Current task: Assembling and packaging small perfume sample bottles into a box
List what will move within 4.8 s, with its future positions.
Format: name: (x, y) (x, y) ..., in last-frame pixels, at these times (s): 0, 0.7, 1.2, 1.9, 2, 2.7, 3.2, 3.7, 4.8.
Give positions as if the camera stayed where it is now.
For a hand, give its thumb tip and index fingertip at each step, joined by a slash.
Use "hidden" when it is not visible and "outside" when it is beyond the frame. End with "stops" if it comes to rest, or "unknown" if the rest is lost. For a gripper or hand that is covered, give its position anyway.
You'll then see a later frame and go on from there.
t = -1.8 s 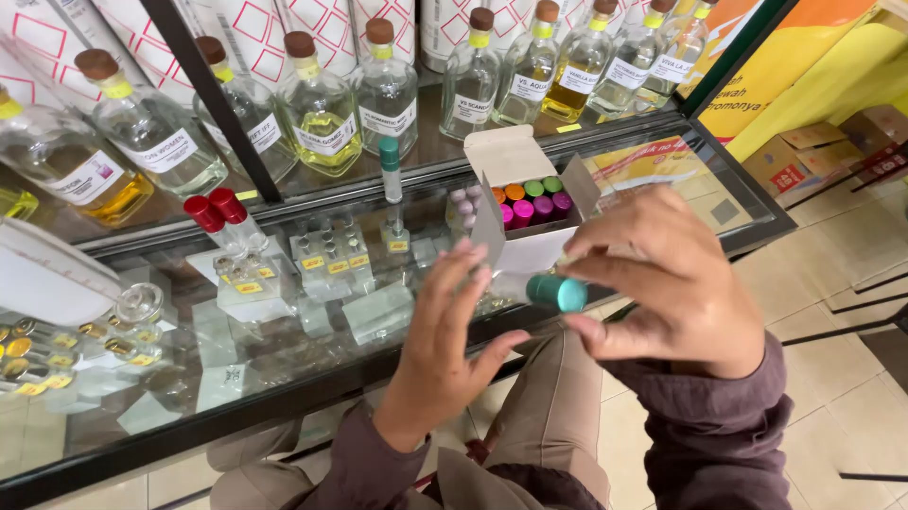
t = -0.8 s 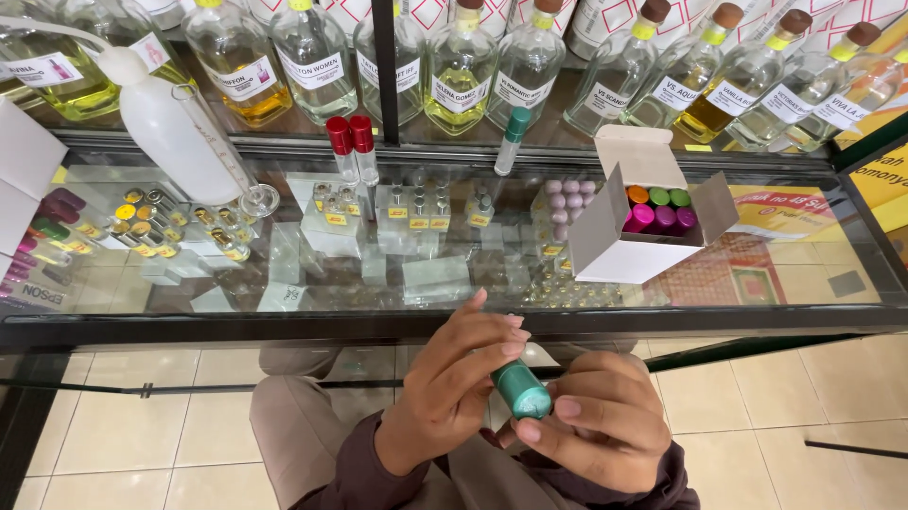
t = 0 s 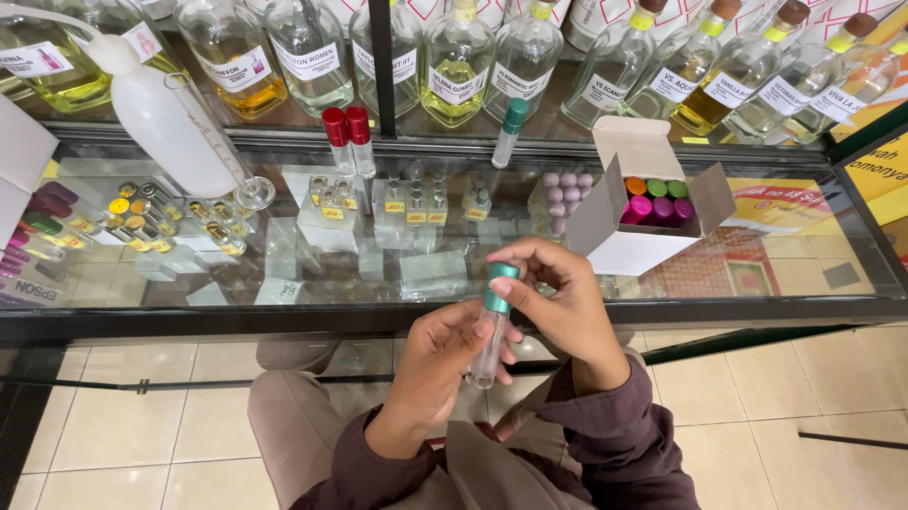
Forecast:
small glass bottle with teal cap: (492, 323) (516, 234) (485, 130) (490, 128) stops
pink spray cap: (637, 208) (637, 208) (637, 208) (637, 208) (637, 208) (641, 212) (686, 188) (534, 180) (473, 138)
small clear glass bottle: hidden hidden hidden hidden hidden hidden (650, 205) (500, 221) (453, 195)
left hand: (490, 323)/(513, 322) (516, 247)/(516, 213) (488, 138)/(480, 116) (492, 157)/(484, 106) (492, 150)/(472, 95) (538, 253)/(550, 242) (531, 249)/(550, 240) (513, 234)/(506, 191) (454, 176)/(475, 173)
right hand: (493, 281)/(491, 262) (504, 242)/(555, 182) (503, 248)/(519, 208) (507, 267)/(510, 244) (537, 289)/(545, 270) (633, 227)/(636, 205) (680, 206)/(687, 167) (524, 199)/(537, 129) (486, 134)/(474, 94)

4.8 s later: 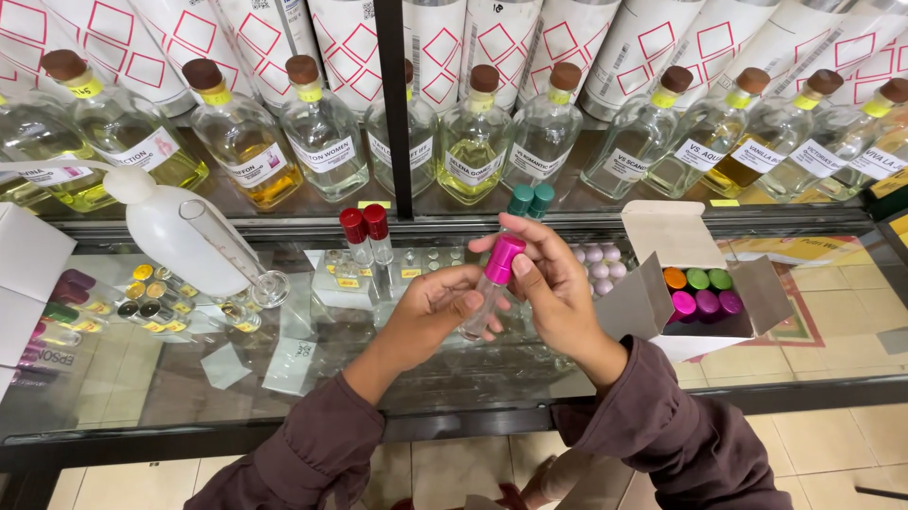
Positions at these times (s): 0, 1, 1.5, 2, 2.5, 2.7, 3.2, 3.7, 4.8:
pink spray cap: (504, 261) (501, 260) (498, 255) (529, 237) (580, 208) (556, 219) (596, 243) (577, 258) (515, 273)
small clear glass bottle: (481, 309) (462, 286) (451, 279) (478, 281) (472, 293) (463, 285) (452, 278) (459, 282) (469, 294)
left hand: (483, 293)/(503, 281) (489, 291)/(485, 258) (483, 287)/(468, 253) (478, 288)/(491, 266) (471, 281)/(486, 259) (453, 274)/(475, 249) (474, 283)/(478, 246) (483, 286)/(487, 251) (501, 302)/(498, 256)
right hand: (518, 255)/(502, 212) (477, 292)/(514, 213) (480, 280)/(500, 218) (537, 229)/(534, 207) (603, 193)/(572, 186) (573, 200)/(534, 206) (627, 251)/(625, 220) (602, 269)/(606, 244) (487, 278)/(532, 268)

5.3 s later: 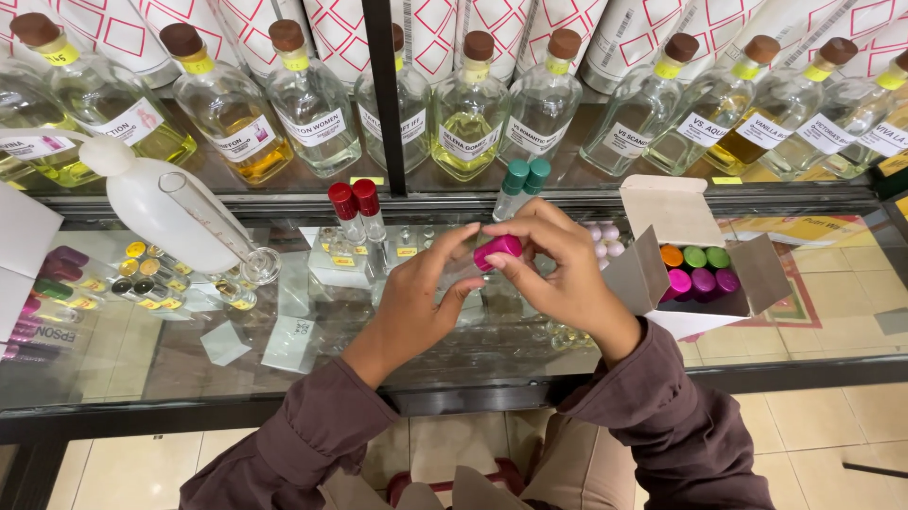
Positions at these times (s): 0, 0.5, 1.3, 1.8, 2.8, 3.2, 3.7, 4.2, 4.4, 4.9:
pink spray cap: (498, 252) (492, 256) (480, 250) (400, 196) (391, 173) (385, 177) stops
small clear glass bottle: (460, 268) (459, 268) (445, 267) (399, 231) (394, 206) stops
pink spray cap: (678, 282) (678, 282) (678, 282) (678, 282) (678, 282) (678, 282) (670, 281) (660, 291) (657, 290) (709, 268)
left hand: (482, 279)/(476, 231) (479, 276)/(477, 238) (468, 266)/(466, 239) (368, 243)/(310, 190) (366, 220)/(337, 203) (363, 230)/(324, 194) (626, 334)/(639, 286) (662, 332)/(650, 302) (659, 331)/(649, 297) (695, 347)/(676, 270)
right hand: (491, 252)/(487, 228) (485, 255)/(480, 232) (465, 263)/(462, 227) (397, 217)/(403, 196) (393, 213)/(398, 187) (416, 239)/(421, 198) (697, 303)/(698, 279) (683, 316)/(683, 280) (679, 317)/(686, 283) (747, 305)/(765, 250)

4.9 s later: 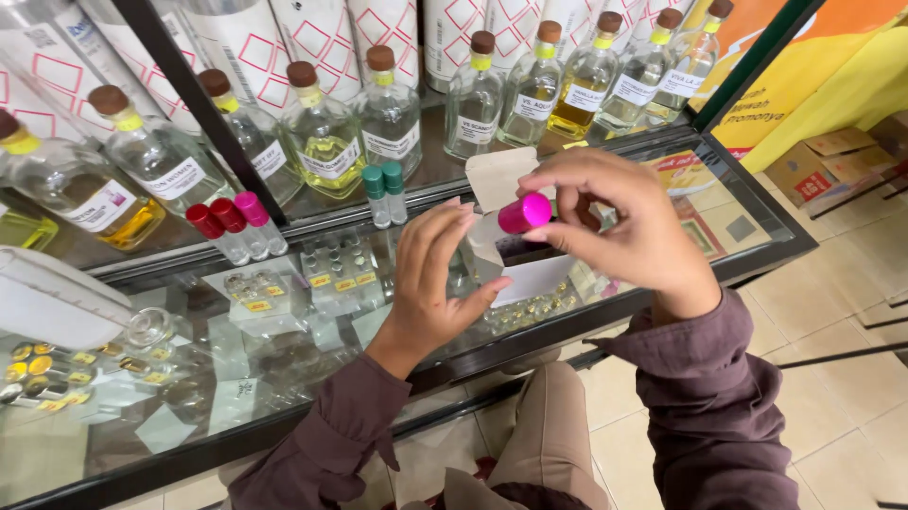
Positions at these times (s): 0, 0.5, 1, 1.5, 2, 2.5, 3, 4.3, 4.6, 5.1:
pink spray cap: (525, 214) (393, 311) (365, 233) (368, 246) (364, 246) (449, 169) (433, 189) (358, 229) (378, 231) (353, 222)
small clear glass bottle: (487, 229) (389, 246) (299, 261) (304, 267) (316, 269) (302, 242) (320, 258) (322, 254) (314, 252) (315, 252)
left hand: (512, 278)/(473, 218) (386, 285)/(371, 274) (332, 257)/(343, 224) (342, 265)/(351, 237) (333, 262)/(355, 257) (319, 260)/(320, 205) (333, 280)/(344, 236) (354, 255)/(355, 215) (359, 254)/(355, 216) (352, 250)/(337, 201)
right hand: (529, 231)/(524, 183) (394, 316)/(370, 351) (343, 231)/(342, 213) (349, 252)/(337, 234) (359, 265)/(332, 230) (458, 137)/(422, 147) (440, 162)/(409, 167) (367, 232)/(344, 210) (364, 244)/(405, 224) (333, 229)/(355, 216)

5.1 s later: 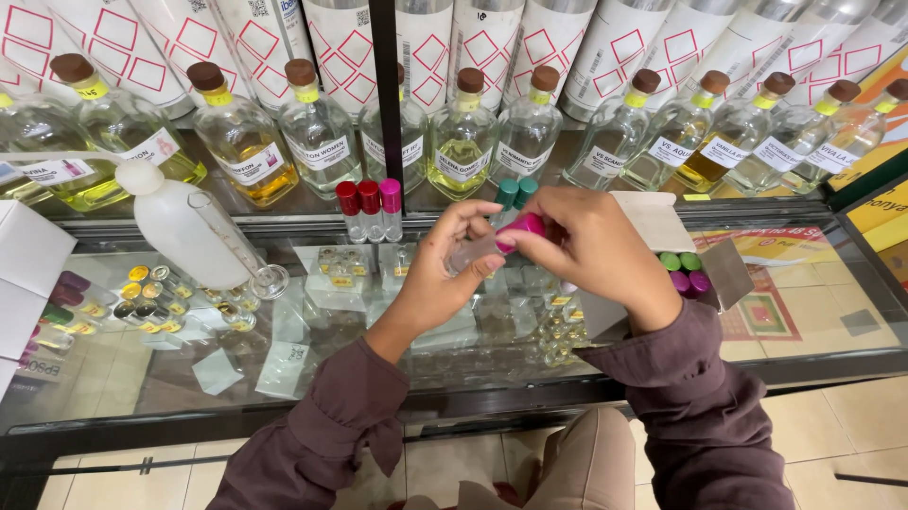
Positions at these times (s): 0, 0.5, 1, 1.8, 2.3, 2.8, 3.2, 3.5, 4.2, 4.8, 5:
pink spray cap: (519, 232) (495, 228) (457, 198) (416, 192) stops
small clear glass bottle: (472, 252) (462, 246) (424, 233) (411, 224) stops
left hand: (503, 258)/(498, 207) (493, 245)/(490, 209) (448, 227)/(434, 194) (345, 206)/(329, 175) (351, 198)/(348, 219) (393, 242)/(389, 252) (521, 269)/(528, 253) (582, 288)/(616, 274) (590, 299)/(605, 280) (588, 301)/(602, 283) (587, 298)/(598, 284)
right hand: (503, 236)/(520, 227) (504, 223)/(500, 213) (443, 230)/(450, 194) (412, 218)/(420, 191) (406, 233)/(416, 194) (497, 355)/(472, 354) (710, 288)/(710, 265) (663, 283)/(668, 259) (669, 277)/(667, 260) (631, 280)/(629, 251) (631, 273)/(634, 255)

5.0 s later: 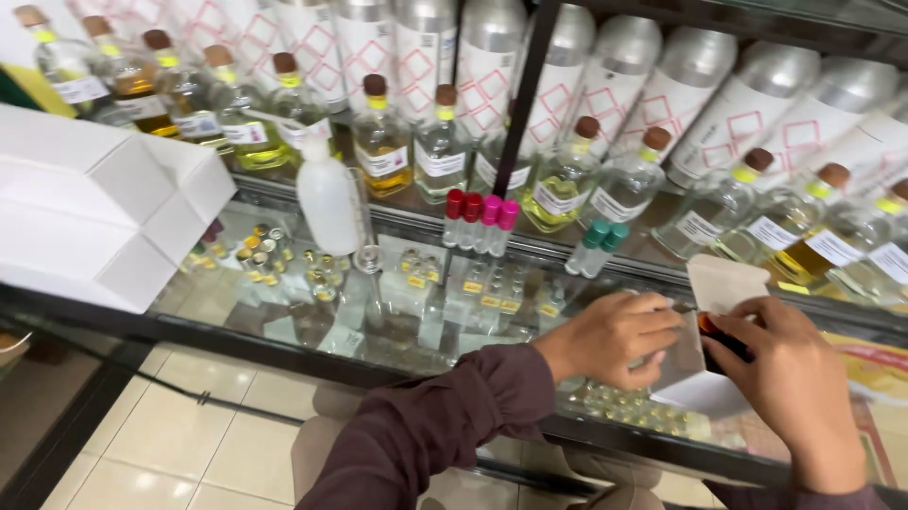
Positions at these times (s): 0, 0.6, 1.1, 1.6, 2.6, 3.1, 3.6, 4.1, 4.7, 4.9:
small glass bottle with orange cap: (707, 323) (713, 330) (762, 275) (569, 263) (548, 270) (555, 261) (562, 270) (563, 278) (562, 261) (561, 266)
left hand: (658, 348)/(672, 338) (656, 342)/(663, 335) (614, 260)/(613, 262) (548, 286)/(558, 272) (546, 290)/(559, 267) (555, 269)/(566, 259) (556, 288)/(571, 263) (559, 294)/(572, 271) (548, 253)/(552, 275) (544, 244)/(549, 247)
right hand: (708, 338)/(714, 322) (717, 351)/(719, 316) (786, 276)/(818, 254) (586, 262)/(594, 247) (558, 262)/(578, 281) (563, 257)/(580, 250) (569, 298)/(571, 287) (578, 320)/(568, 316) (571, 262)/(599, 237) (551, 262)/(567, 255)

